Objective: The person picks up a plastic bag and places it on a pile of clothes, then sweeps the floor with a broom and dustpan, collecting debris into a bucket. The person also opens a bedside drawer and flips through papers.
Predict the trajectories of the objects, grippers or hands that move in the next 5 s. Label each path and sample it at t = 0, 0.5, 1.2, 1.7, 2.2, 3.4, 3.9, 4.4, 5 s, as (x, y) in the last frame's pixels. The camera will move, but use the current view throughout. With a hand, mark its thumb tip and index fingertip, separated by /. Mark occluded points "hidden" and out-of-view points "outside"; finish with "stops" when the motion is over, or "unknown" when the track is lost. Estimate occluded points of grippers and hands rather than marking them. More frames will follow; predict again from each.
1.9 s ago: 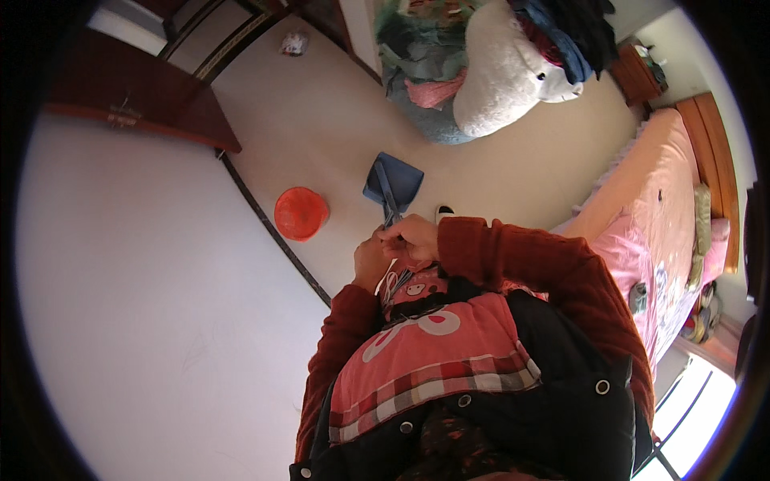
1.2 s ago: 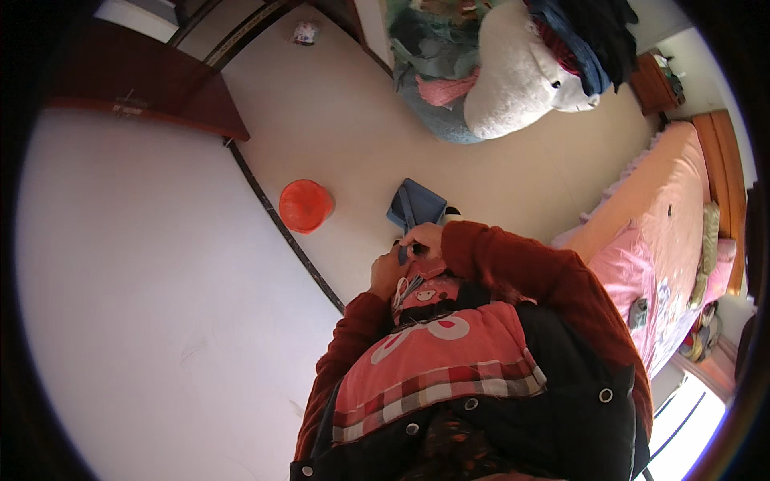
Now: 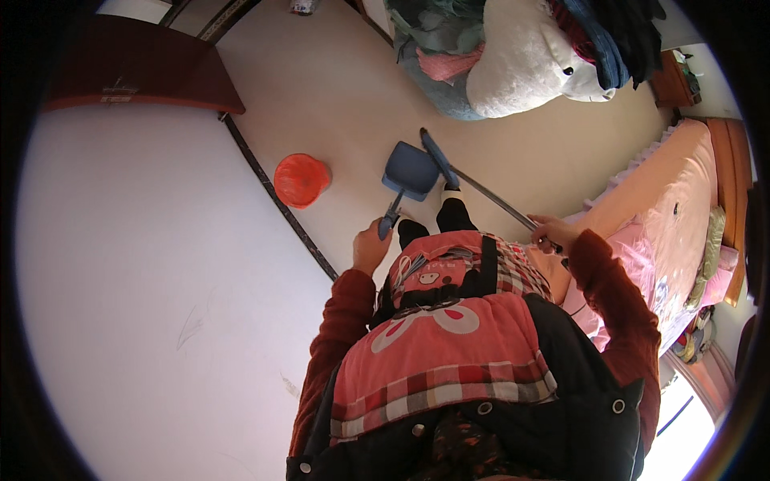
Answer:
blue long-handled dustpan: (410, 171) (411, 170) (406, 176) (398, 183) (384, 188) (305, 137) (270, 72) (231, 45) (228, 40)
blue broom with metal handle: (440, 160) (514, 168) (440, 167) (424, 175) (436, 142) (357, 96) (281, 48) (238, 18) (241, 10)
left hand: (390, 231)/(382, 219) (374, 229)/(370, 215) (376, 231)/(370, 218) (372, 230)/(365, 219) (363, 242)/(356, 233) (301, 167)/(293, 167) (253, 119)/(249, 123) (224, 73)/(220, 75) (221, 69)/(218, 74)
right hand: (533, 238)/(526, 219) (523, 239)/(522, 237) (508, 249)/(506, 230) (496, 234)/(491, 222) (486, 219)/(484, 215) (412, 133)/(411, 130) (368, 69)/(367, 60) (294, 21)/(298, 16) (275, 8)/(277, 9)

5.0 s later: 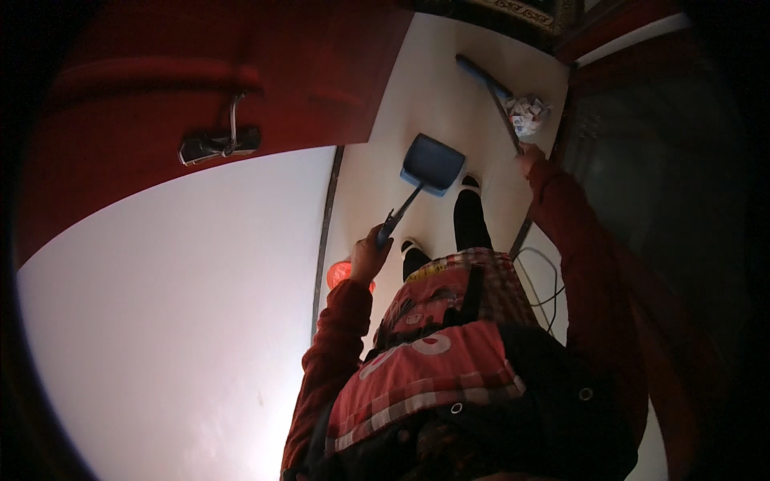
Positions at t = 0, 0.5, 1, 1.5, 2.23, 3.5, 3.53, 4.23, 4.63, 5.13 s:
blue long-handled dustpan: (432, 165) (422, 173) (389, 192) (377, 203) (311, 288) (322, 295) (322, 294) (316, 321) (347, 375) (376, 335)
blue broom with metal handle: (486, 78) (424, 136) (413, 81) (402, 174) (369, 215) (373, 217) (372, 217) (371, 217) (372, 235) (358, 253)
left hand: (392, 241)/(383, 227) (396, 244)/(387, 229) (379, 269)/(367, 260) (369, 270)/(358, 260) (361, 410)/(367, 413) (464, 360)/(458, 351) (464, 359)/(458, 350) (459, 404)/(456, 398) (431, 435)/(439, 431) (406, 371)/(403, 372)
right hand: (511, 161)/(512, 151) (505, 234)/(505, 215) (463, 131)/(463, 121) (504, 231)/(508, 211) (427, 202)/(423, 183) (412, 187)/(410, 184) (412, 187)/(410, 184) (409, 185)/(408, 183) (388, 202)/(391, 199) (369, 230)/(373, 228)

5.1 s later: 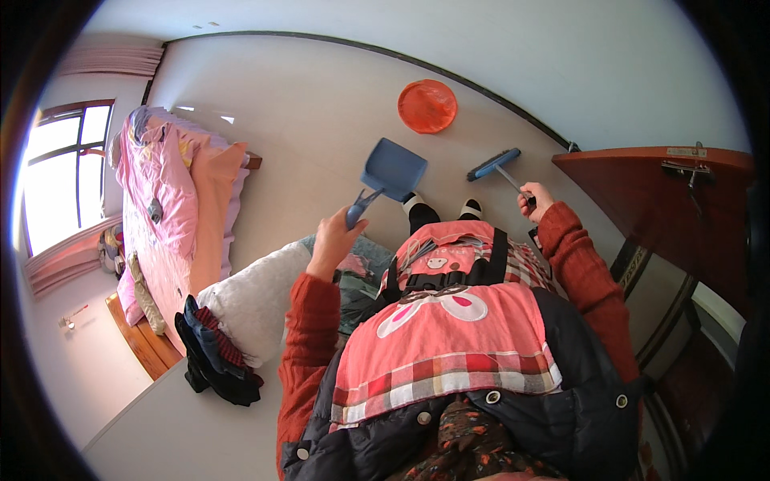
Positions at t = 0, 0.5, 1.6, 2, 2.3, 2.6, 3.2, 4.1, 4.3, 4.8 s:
blue long-handled dustpan: (393, 170) (472, 170) (485, 164) (485, 164) (485, 164) hidden hidden hidden hidden hidden
blue broom with metal handle: (494, 165) (504, 171) (524, 137) (541, 97) (565, 131) hidden hidden hidden hidden hidden
left hand: (365, 222)/(356, 213) (483, 210)/(475, 198) (427, 179)/(420, 163) (362, 230)/(358, 228) (311, 224)/(311, 219) (168, 218)/(166, 211) (55, 229)/(50, 224) (103, 330)/(103, 331) (134, 347)/(133, 347) (176, 381)/(178, 380)
right hand: (522, 186)/(524, 191) (525, 200)/(526, 206) (560, 135)/(566, 147) (564, 98)/(570, 103) (565, 137)/(563, 139) (469, 135)/(470, 138) (306, 115)/(311, 118) (203, 216)/(203, 215) (189, 242)/(189, 242) (172, 318)/(173, 316)

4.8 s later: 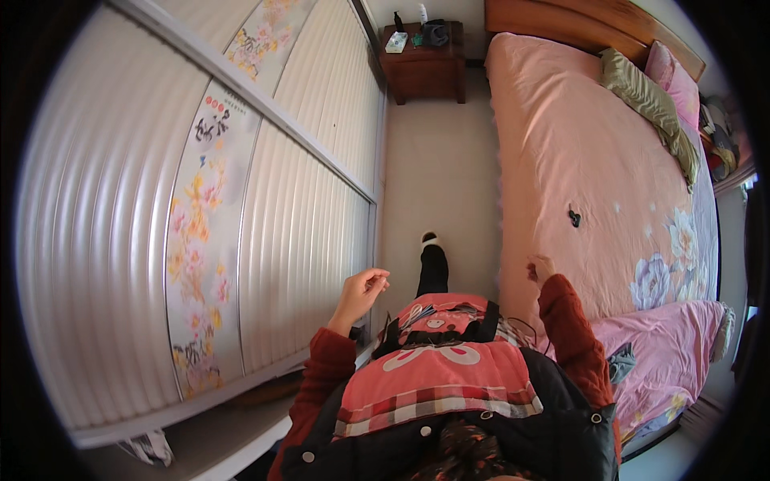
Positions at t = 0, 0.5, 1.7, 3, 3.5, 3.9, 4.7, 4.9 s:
left hand: (383, 278)/(388, 275) (384, 143)/(389, 146) (418, 84)/(421, 85) (419, 97)/(420, 97) (416, 102)/(418, 102) (408, 81)/(414, 83) (388, 86)/(388, 85) (397, 79)/(393, 83)
right hand: (529, 253)/(528, 257) (511, 178)/(510, 182) (440, 78)/(437, 79) (435, 81)/(429, 75) (434, 74)/(431, 67) (459, 69)/(463, 68) (457, 75)/(456, 83) (460, 66)/(458, 76)

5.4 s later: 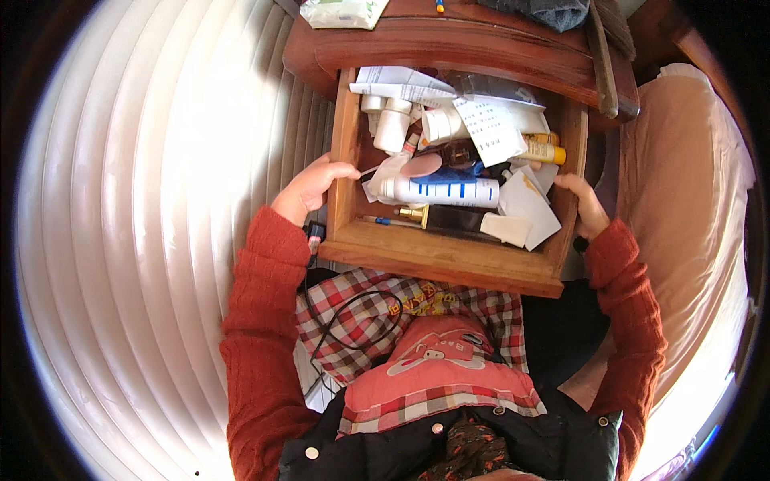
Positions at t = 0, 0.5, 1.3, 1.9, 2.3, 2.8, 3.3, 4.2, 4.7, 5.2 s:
wooden drawer with toiletries: (455, 174) (458, 159) (463, 157) (459, 158) (460, 162) (449, 184) stops
folded white printed sheet of paper: (401, 84) (401, 84) (401, 84) (401, 84) (401, 84) (401, 84) (424, 107) (429, 109) (428, 103) (429, 97)
left hand: (357, 172)/(356, 161) (352, 192)/(356, 169) (377, 176)/(381, 158) (364, 182)/(368, 159) (370, 183)/(368, 169) (385, 80)/(377, 74) (382, 95)/(392, 81) (371, 79)/(361, 70) (372, 80)/(360, 72) (380, 74)/(368, 69)
right hand: (561, 175)/(547, 178) (557, 205)/(543, 175) (559, 200)/(555, 186) (546, 192)/(541, 183) (551, 196)/(550, 177) (534, 166)/(538, 157) (506, 199)/(508, 163) (484, 105)/(481, 88) (493, 89)/(483, 90) (495, 83)/(485, 87)

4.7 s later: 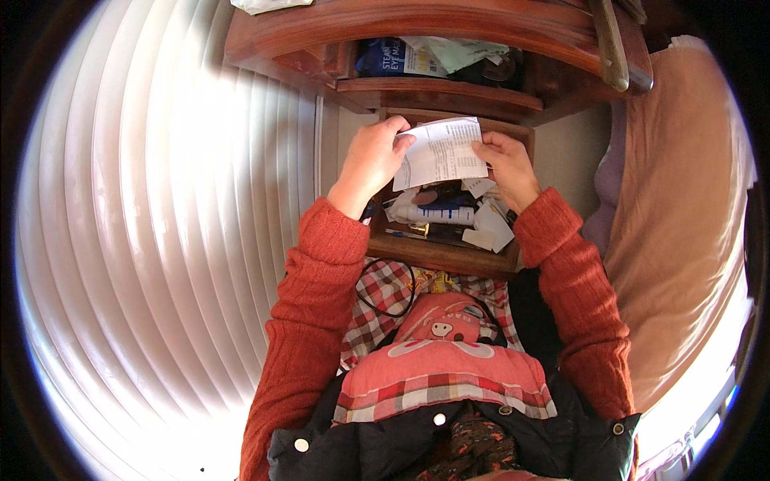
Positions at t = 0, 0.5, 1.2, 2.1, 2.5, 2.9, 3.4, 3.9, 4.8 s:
folded white printed sheet of paper: (439, 152) (440, 148) (448, 143) (427, 122) (428, 110) (440, 106) (452, 113) (442, 106) (431, 118)
left hand: (411, 137)/(403, 131) (416, 134)/(407, 129) (426, 151)/(423, 132) (392, 114)/(388, 98) (408, 119)/(406, 96) (426, 128)/(420, 103) (433, 133)/(432, 109) (375, 113)/(380, 93) (358, 104)/(346, 74)
right hand: (474, 144)/(468, 144) (475, 141)/(469, 142) (485, 133)/(482, 129) (469, 160)/(468, 150) (461, 150)/(473, 132) (450, 154)/(461, 125) (455, 148)/(460, 153) (510, 116)/(503, 118) (510, 117)/(503, 117)

